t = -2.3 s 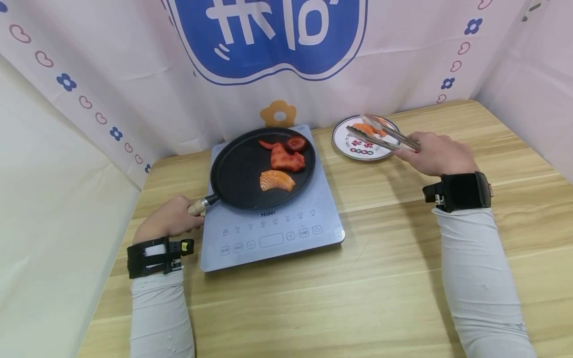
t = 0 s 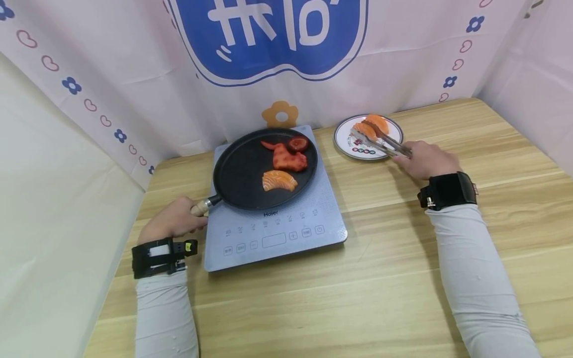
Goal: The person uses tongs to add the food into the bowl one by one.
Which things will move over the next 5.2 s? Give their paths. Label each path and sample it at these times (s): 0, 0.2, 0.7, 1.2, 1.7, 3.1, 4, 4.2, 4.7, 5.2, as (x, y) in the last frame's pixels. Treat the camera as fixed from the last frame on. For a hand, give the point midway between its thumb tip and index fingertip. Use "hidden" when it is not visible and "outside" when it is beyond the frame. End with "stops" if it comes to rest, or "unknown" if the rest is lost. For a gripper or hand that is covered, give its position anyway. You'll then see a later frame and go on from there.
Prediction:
metal tongs with red handle: (390, 145) (390, 146) (388, 146) (387, 143) (387, 142) (385, 138) (382, 134) (382, 134) (381, 132) (378, 131)
orange salmon slice: (364, 130) (364, 130) (360, 131) (359, 130) (358, 130) (354, 126) (350, 122) (350, 122) (349, 120) (346, 119)
right hand: (387, 154) (386, 154) (387, 154) (387, 149) (386, 148) (384, 145) (384, 141) stops

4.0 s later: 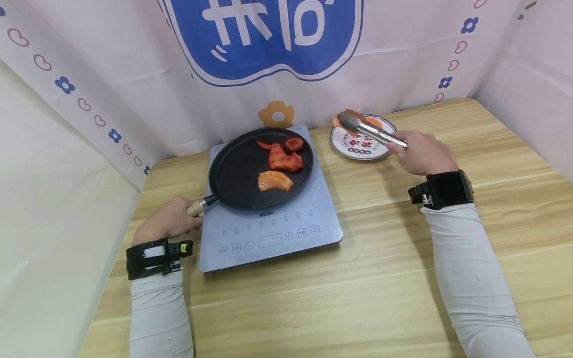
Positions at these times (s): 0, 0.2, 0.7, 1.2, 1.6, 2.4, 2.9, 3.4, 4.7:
metal tongs with red handle: (378, 134) (378, 134) (376, 132) (373, 131) (370, 129) (362, 129) (354, 129) (345, 133) (319, 149)
orange salmon slice: (346, 122) (345, 122) (344, 120) (341, 119) (337, 117) (325, 119) (315, 120) (305, 124) (274, 143)
right hand: (379, 141) (379, 140) (379, 139) (377, 138) (375, 136) (366, 137) (360, 137) (351, 142) (328, 158)

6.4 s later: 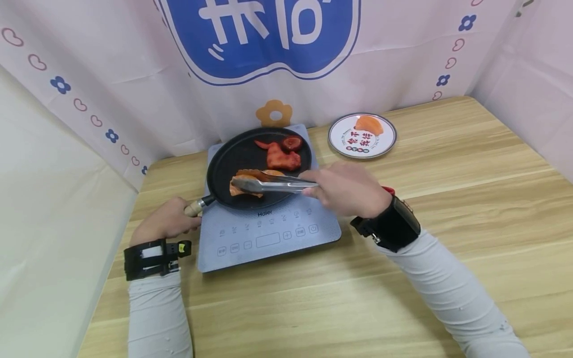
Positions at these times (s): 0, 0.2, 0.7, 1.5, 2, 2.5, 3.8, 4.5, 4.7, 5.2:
metal tongs with red handle: (284, 184) (281, 188) (277, 192) (277, 192) (278, 193) (276, 196) (289, 173) (304, 158) (307, 154) (317, 146)
right hand: (292, 188) (290, 191) (286, 194) (287, 195) (287, 195) (287, 196) (299, 176) (311, 163) (315, 160) (325, 152)

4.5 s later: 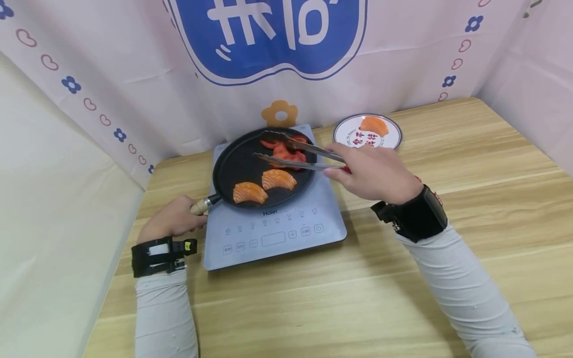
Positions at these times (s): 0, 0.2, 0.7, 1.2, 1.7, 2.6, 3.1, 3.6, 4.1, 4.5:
metal tongs with red handle: (310, 157) (313, 153) (323, 146) (338, 140) (353, 134) (382, 122) (389, 125) (393, 125) (399, 126) (401, 130)
right hand: (317, 163) (321, 160) (330, 151) (342, 146) (354, 139) (384, 129) (390, 134) (394, 133) (399, 134) (402, 136)

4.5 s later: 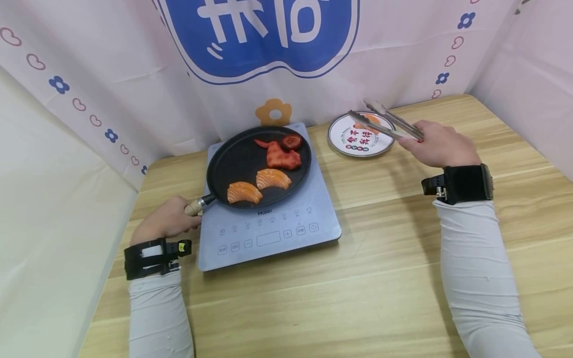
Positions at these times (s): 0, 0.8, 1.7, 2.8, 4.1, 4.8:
right hand: (396, 134) (399, 142) (399, 144) (395, 146) stops

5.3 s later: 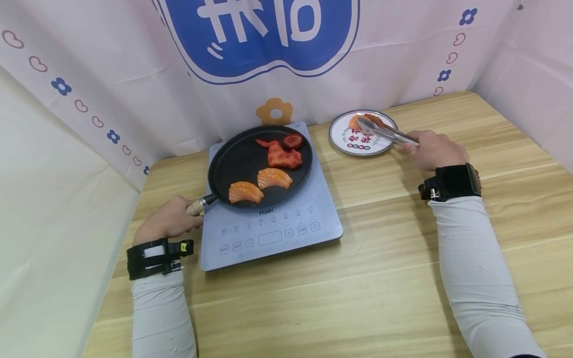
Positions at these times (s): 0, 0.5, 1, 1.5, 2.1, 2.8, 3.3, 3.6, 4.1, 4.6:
metal tongs with red handle: (394, 134) (393, 130) (391, 127) (388, 123) (384, 122) (379, 118) (373, 116) (371, 116) (365, 117) (357, 120)
orange salmon slice: (363, 121) (361, 118) (359, 113) (354, 110) (349, 108) (342, 105) (335, 102) (332, 103) (324, 104) (317, 108)
right hand: (395, 141) (395, 136) (394, 132) (391, 130) (387, 127) (385, 124) (382, 124) (379, 124) (373, 124) (368, 126)

